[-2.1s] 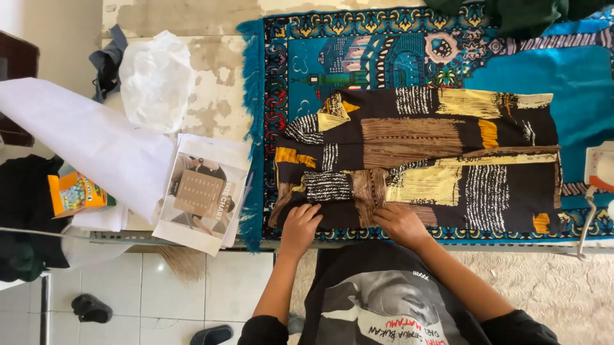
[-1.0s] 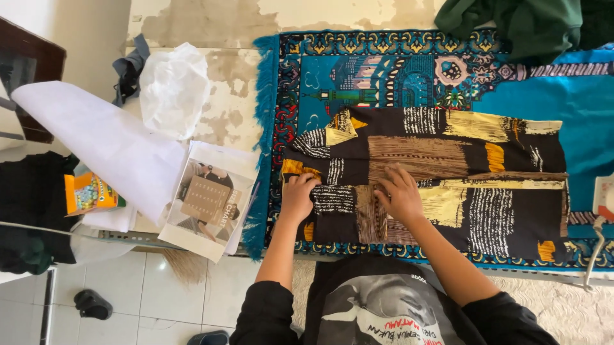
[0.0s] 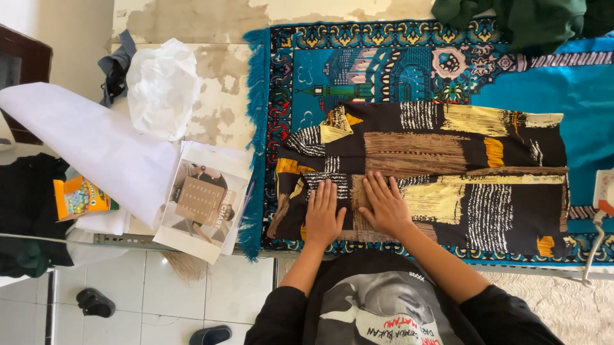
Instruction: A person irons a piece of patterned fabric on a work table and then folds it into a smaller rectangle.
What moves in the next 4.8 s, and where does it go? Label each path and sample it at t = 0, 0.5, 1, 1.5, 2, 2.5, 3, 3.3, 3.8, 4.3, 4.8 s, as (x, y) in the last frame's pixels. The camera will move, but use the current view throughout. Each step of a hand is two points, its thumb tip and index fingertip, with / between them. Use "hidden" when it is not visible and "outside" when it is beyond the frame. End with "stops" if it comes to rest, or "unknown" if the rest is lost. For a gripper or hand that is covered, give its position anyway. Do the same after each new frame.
left hand: (345, 206)/(336, 183) (340, 217)/(331, 193) (307, 239)/(287, 224) (272, 237)/(264, 237) (273, 233)/(270, 237) (291, 230)/(285, 222) (358, 217)/(357, 197) (357, 221)/(351, 197) (348, 199)/(337, 176) (350, 202)/(339, 175) (345, 198)/(335, 175)
right hand: (358, 209)/(364, 180) (408, 203)/(416, 178) (511, 246)/(535, 236) (518, 244)/(545, 239) (534, 249)/(562, 255) (453, 233)/(476, 215) (390, 199)/(393, 177) (380, 194)/(392, 173) (356, 209)/(371, 178) stops

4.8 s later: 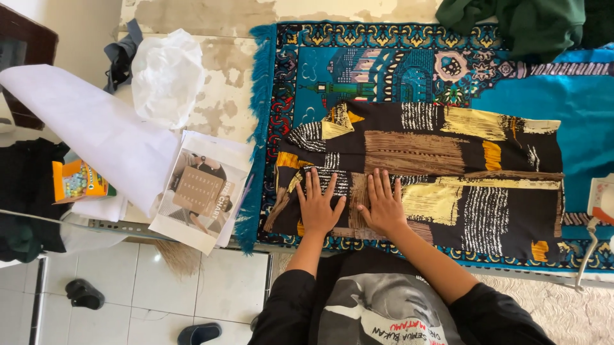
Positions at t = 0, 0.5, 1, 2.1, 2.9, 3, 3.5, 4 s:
left hand: (344, 196)/(335, 173) (324, 208)/(317, 185) (325, 221)/(310, 199) (305, 229)/(286, 214) (316, 180)/(308, 179) (314, 180)/(304, 176) (309, 180)/(295, 176) (346, 193)/(322, 171)
right hand: (356, 206)/(370, 176) (357, 207)/(369, 177) (418, 215)/(433, 194) (538, 251)/(551, 241) (385, 233)/(374, 208) (372, 221)/(367, 193) (372, 214)/(370, 187) (372, 213)/(371, 187)

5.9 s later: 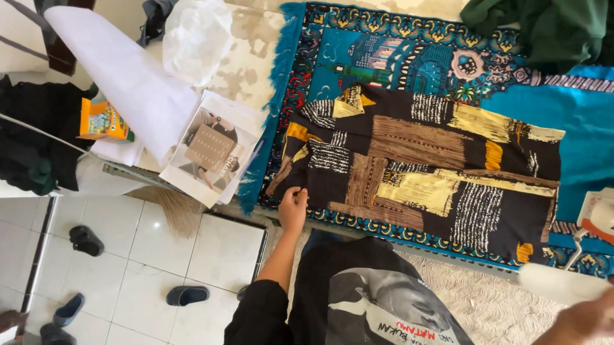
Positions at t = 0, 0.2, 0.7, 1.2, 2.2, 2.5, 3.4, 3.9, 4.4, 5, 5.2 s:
white and orange iron: (599, 215) (599, 215) (599, 215) (599, 215) (599, 215) (599, 215) (599, 215) (599, 215) outside (356, 187) (337, 180)
white spray bottle: (566, 285) (450, 268) (375, 237) (371, 235) (371, 254) (414, 273) outside outside stops
right hand: (584, 281)/(602, 278) (453, 253)/(458, 238) (355, 240)/(356, 230) (345, 234)/(348, 227) (341, 246)/(345, 242) (404, 255)/(418, 248) outside outside outside (350, 191)/(359, 183) (324, 182)/(334, 175)

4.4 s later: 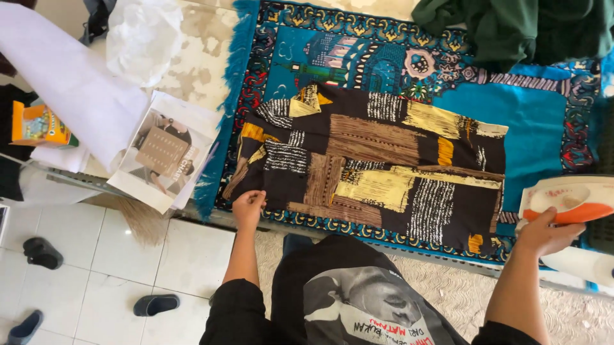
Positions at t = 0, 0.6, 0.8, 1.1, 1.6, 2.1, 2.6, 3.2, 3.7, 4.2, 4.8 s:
white and orange iron: (568, 199) (322, 185) (304, 179) (301, 172) (302, 164) (298, 168) (292, 181) (288, 192) (294, 181) (303, 173) (324, 179)
left hand: (263, 192)/(264, 195) (260, 196)/(261, 195) (257, 198)/(260, 196) (257, 198)/(260, 197) (254, 198)/(259, 198) (254, 198)/(259, 197) (249, 196)/(256, 201) (239, 189)/(249, 202) (258, 189)/(253, 206) stops
right hand: (557, 208)/(573, 216) (307, 191)/(316, 182) (281, 182)/(292, 174) (274, 172)/(287, 165) (270, 158)/(287, 159) (265, 166)/(281, 164) (261, 179)/(277, 177) (261, 194)/(276, 189) (266, 178)/(282, 179) (275, 166)/(291, 171) (298, 169)/(314, 178)

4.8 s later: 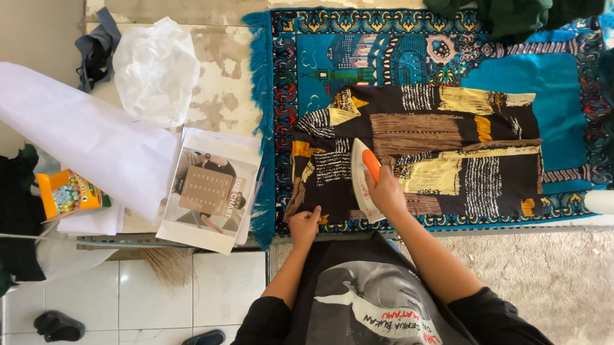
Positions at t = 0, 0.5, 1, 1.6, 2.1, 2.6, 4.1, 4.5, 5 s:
white and orange iron: (368, 178) (380, 179) (393, 175) (408, 184) (392, 187) (359, 185) (377, 228) (473, 244) (590, 234)
left hand: (317, 208)/(320, 222) (317, 208)/(319, 222) (317, 208)/(320, 221) (317, 208)/(320, 221) (312, 205)/(319, 220) (307, 205)/(319, 220) (280, 215)/(294, 222) (297, 219)/(280, 215) (283, 211)/(281, 211)
right hand: (361, 176)/(377, 181) (374, 176)/(389, 182) (389, 168)/(402, 177) (405, 177)/(418, 187) (389, 184)/(401, 193) (354, 184)/(366, 188) (377, 244)/(382, 231) (485, 255)/(484, 257) (585, 253)/(590, 258)

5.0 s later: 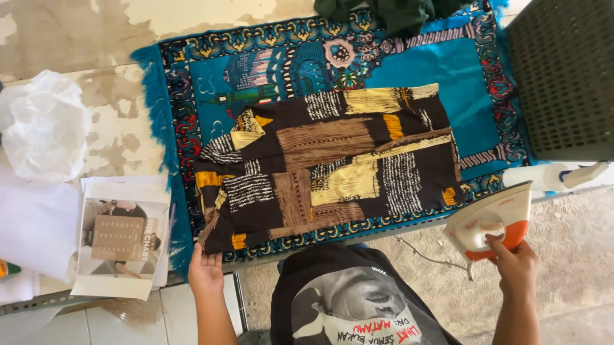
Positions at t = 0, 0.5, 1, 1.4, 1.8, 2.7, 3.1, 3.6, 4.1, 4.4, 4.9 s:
black, yellow and brown patterned shirt: (328, 165) (330, 165) (333, 166) (329, 166) (334, 163) (332, 171) (332, 171) (332, 171) (342, 168) (340, 174) (344, 189)
white and orange iron: (491, 222) (510, 160) (519, 166) stops
left hand: (197, 245)/(200, 245) (209, 251)/(205, 251) (219, 251)/(216, 254) (215, 248)/(208, 254) (207, 251)/(200, 252) (220, 264)/(193, 268) (278, 233)/(258, 217) (256, 144)/(239, 121) (208, 131)/(211, 123) (189, 165)/(200, 144) (221, 239)/(228, 221)
right hand: (488, 242)/(496, 245) (509, 170)/(522, 171) (477, 195)/(493, 200) (446, 197)/(468, 199) (467, 190)/(479, 188) (453, 198)/(470, 188) (431, 199)/(444, 178) (415, 105)/(418, 84) (431, 102)/(422, 98) (448, 109)/(441, 108) (455, 171)/(442, 163)

